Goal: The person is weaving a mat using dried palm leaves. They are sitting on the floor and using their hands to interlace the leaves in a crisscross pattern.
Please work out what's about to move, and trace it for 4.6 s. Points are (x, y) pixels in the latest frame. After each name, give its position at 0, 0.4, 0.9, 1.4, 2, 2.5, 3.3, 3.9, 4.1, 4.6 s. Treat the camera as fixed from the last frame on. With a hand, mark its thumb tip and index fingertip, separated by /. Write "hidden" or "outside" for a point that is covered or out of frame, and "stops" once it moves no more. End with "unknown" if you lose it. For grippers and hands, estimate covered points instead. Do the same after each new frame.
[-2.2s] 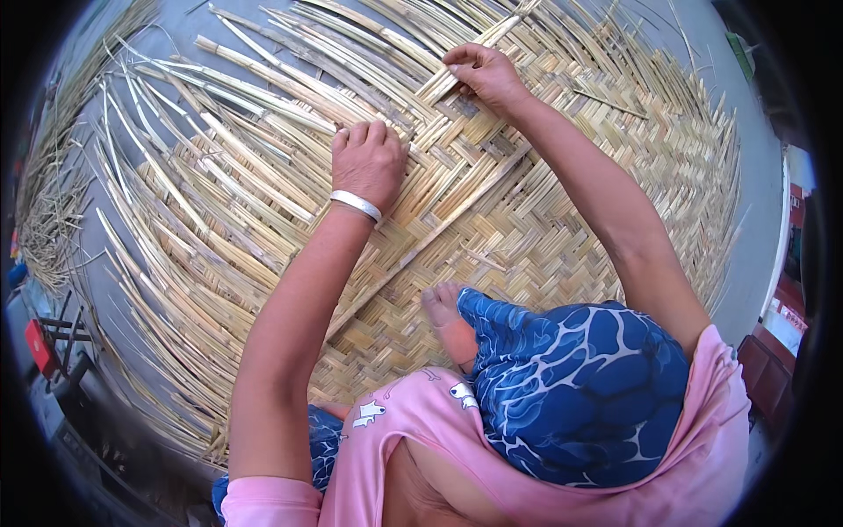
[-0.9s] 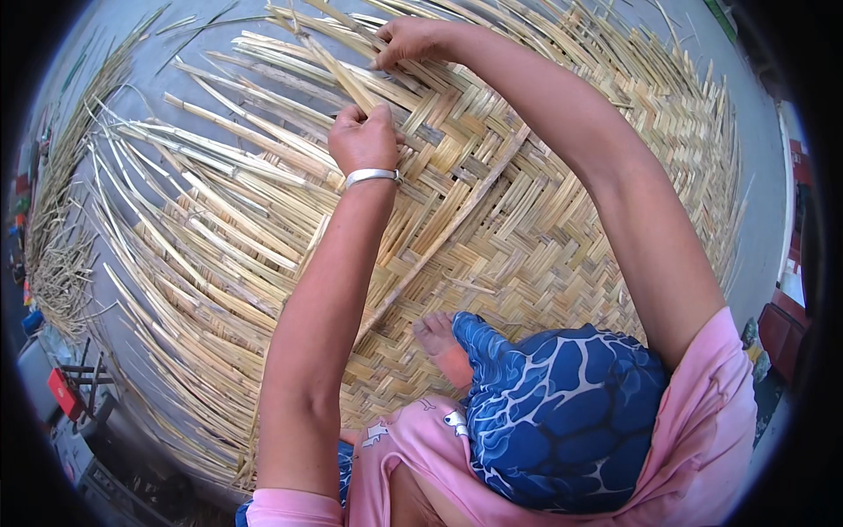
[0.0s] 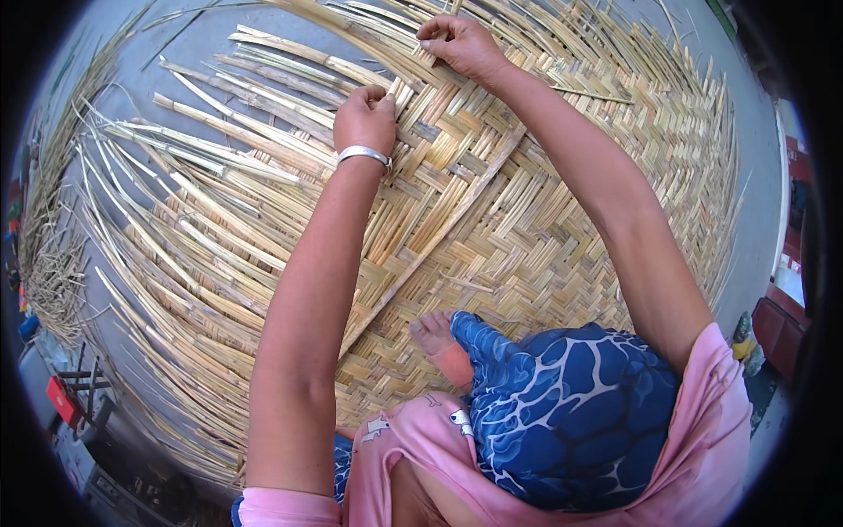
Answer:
short split palm leaf strip: (440, 47) (446, 46) (449, 34) (462, 30) (455, 29) (451, 34) stops
left hand: (391, 99)/(382, 97) (408, 131)/(386, 108) (416, 96)/(410, 79) (440, 61)/(433, 59) (428, 50)/(423, 50) (397, 47)/(393, 50) (371, 60)/(373, 64) (402, 72)/(399, 75) (401, 71)/(398, 74) (396, 77)/(393, 77)
right hand: (420, 45)/(419, 39) (430, 50)/(430, 42) (446, 36)/(436, 27) (495, 19)/(490, 14) (468, 21)/(462, 16) (436, 32)/(444, 26) (449, 23)/(450, 22) stops

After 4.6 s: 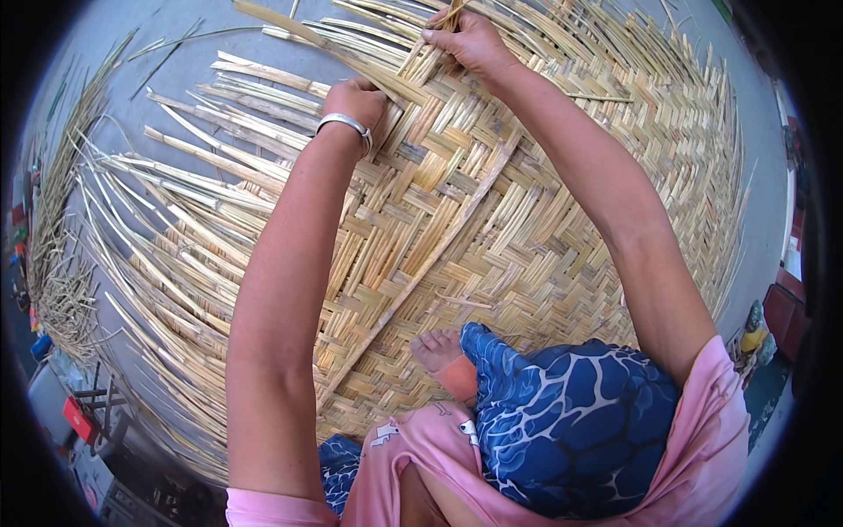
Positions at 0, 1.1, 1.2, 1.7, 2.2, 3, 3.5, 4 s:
short split palm leaf strip: (429, 45) (427, 49) (434, 44) (414, 29) (357, 37) (358, 47) (366, 56) (401, 58)
bunch of olive-tan palm leaf ends: hidden hidden hidden (386, 10) (364, 5) (361, 13) (374, 6) (359, 20)
left hand: (382, 95)/(379, 95) (370, 73)/(331, 77) (381, 73)/(341, 60) (424, 54)/(407, 57) (398, 52)/(382, 56) (398, 57)/(387, 60) (400, 60)/(386, 63) (413, 62)/(413, 59)
right hand: (425, 34)/(432, 31) (419, 39)/(424, 38) (428, 29)/(431, 32) outside (372, 32)/(364, 22) (385, 38)/(381, 37) (389, 32)/(380, 27) (396, 47)/(384, 43)

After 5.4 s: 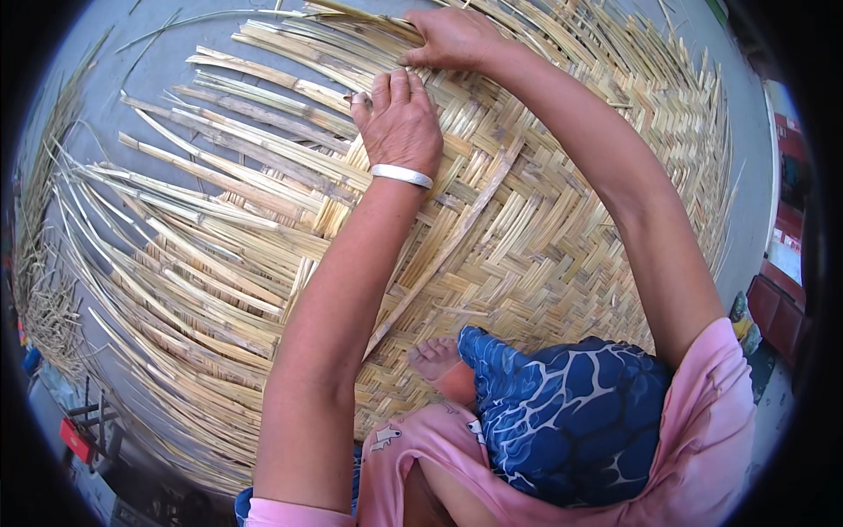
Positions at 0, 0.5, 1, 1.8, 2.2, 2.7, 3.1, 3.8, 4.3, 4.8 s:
bunch of olive-tan palm leaf ends: (371, 21) (347, 68) hidden hidden hidden hidden hidden hidden hidden hidden
long yellow-green palm leaf strip: hidden hidden hidden (257, 431) (267, 421) (264, 422) (263, 429) (239, 442) (200, 371) (194, 347)
left hand: (430, 99)/(413, 74) (445, 139)/(429, 107) (272, 391)/(256, 376) (260, 439)/(260, 435) (273, 410)/(278, 401) (268, 399)/(273, 395) (258, 420)/(264, 422) (200, 464)/(197, 459) (182, 413)/(170, 414) (233, 363)/(227, 361)
right hand: (408, 59)/(425, 41) (408, 97)/(399, 60) (424, 123)/(422, 86) (280, 384)/(268, 368) (282, 386)/(279, 365) (283, 387)/(283, 370) (286, 381)/(283, 369) (286, 391)/(279, 383) (259, 369)/(262, 354) (264, 373)/(265, 358)

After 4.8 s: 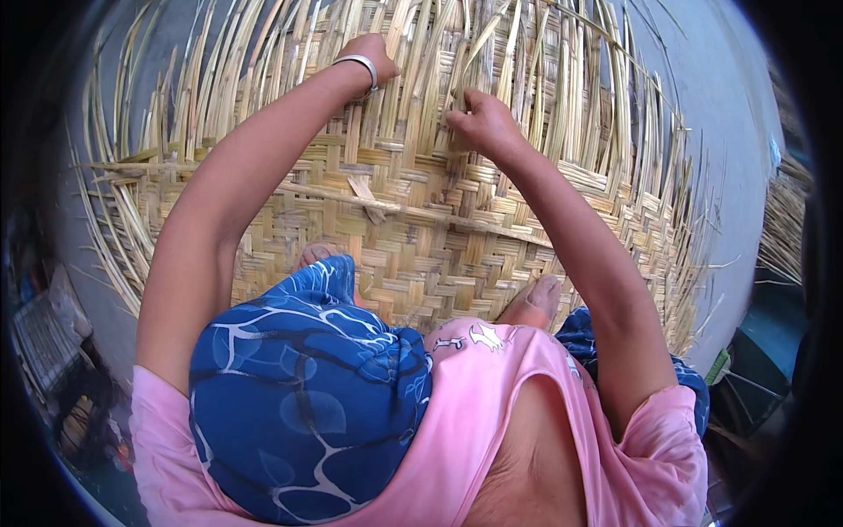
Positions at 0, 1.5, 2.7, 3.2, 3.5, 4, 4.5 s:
long yellow-green palm leaf strip: (485, 34) (498, 32) hidden hidden (370, 37) (369, 29) (286, 9)
bunch of long tan palm leaf strips: (393, 46) (423, 52) (425, 18) (428, 6) (392, 31) stops
long brownish palm leaf strip: hidden hidden hidden (463, 43) (465, 54) (462, 41) (452, 15)
left hand: (395, 69)/(381, 61) (446, 71)/(434, 80) (457, 74)/(453, 79) (426, 27)/(443, 39) (360, 51)/(363, 38) (363, 32)/(363, 45) (288, 18)/(280, 28)
right hand: (450, 116)/(457, 115) (463, 110)/(461, 100) (454, 97)/(458, 79) (425, 122)/(420, 117) (439, 109)/(430, 102) (446, 60)/(439, 63) (438, 54)/(434, 69)

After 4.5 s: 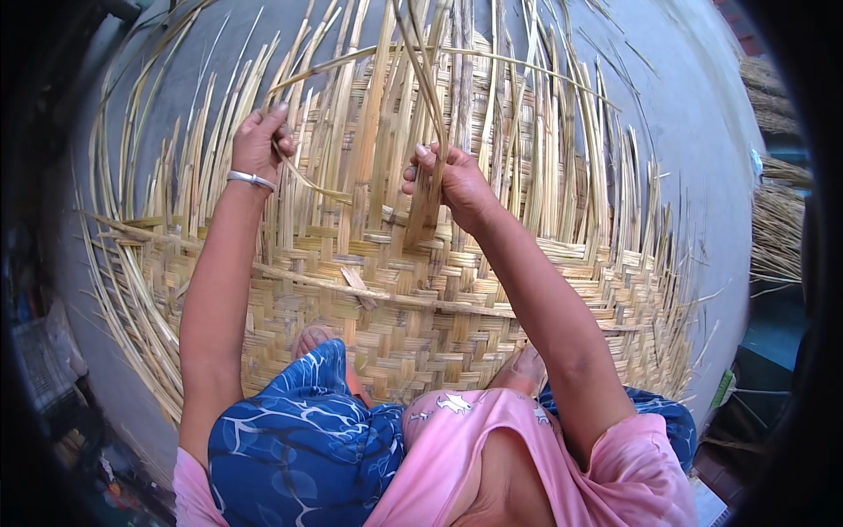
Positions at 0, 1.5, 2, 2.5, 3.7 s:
long yellow-green palm leaf strip: (279, 99) (266, 181) (282, 184) (277, 192) (282, 178)
long brownish palm leaf strip: (431, 105) (409, 111) (413, 107) (432, 152) (417, 158)
left hand: (281, 108)/(274, 118) (268, 175)/(270, 179) (333, 183)/(329, 179) (339, 201)/(333, 197) (351, 184)/(346, 179)
right hand: (418, 147)/(415, 161) (407, 144)/(428, 152) (407, 148)/(425, 156) (428, 200)/(425, 202) (405, 219)/(427, 206)

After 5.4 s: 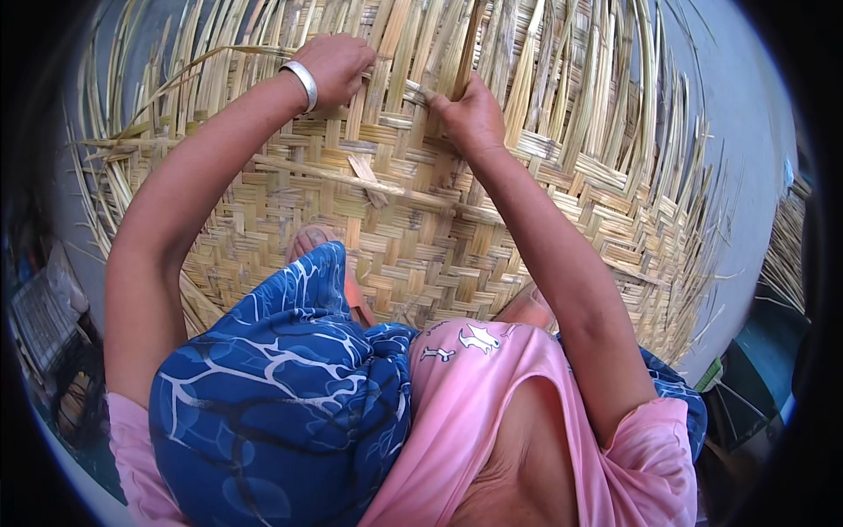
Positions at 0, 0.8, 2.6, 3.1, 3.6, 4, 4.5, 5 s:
long yellow-green palm leaf strip: (290, 53) (273, 96) (326, 11) outside (374, 3) (382, 5) (385, 13) outside
left hand: (354, 74)/(356, 67) (348, 94)/(338, 87) unknown
right hand: (428, 96)/(453, 91) (455, 111)/(476, 84) (348, 88)/(367, 86) (351, 75)/(371, 81) (346, 77)/(367, 87) (352, 73)/(366, 77) (353, 71)/(372, 81) (354, 78)/(359, 72)

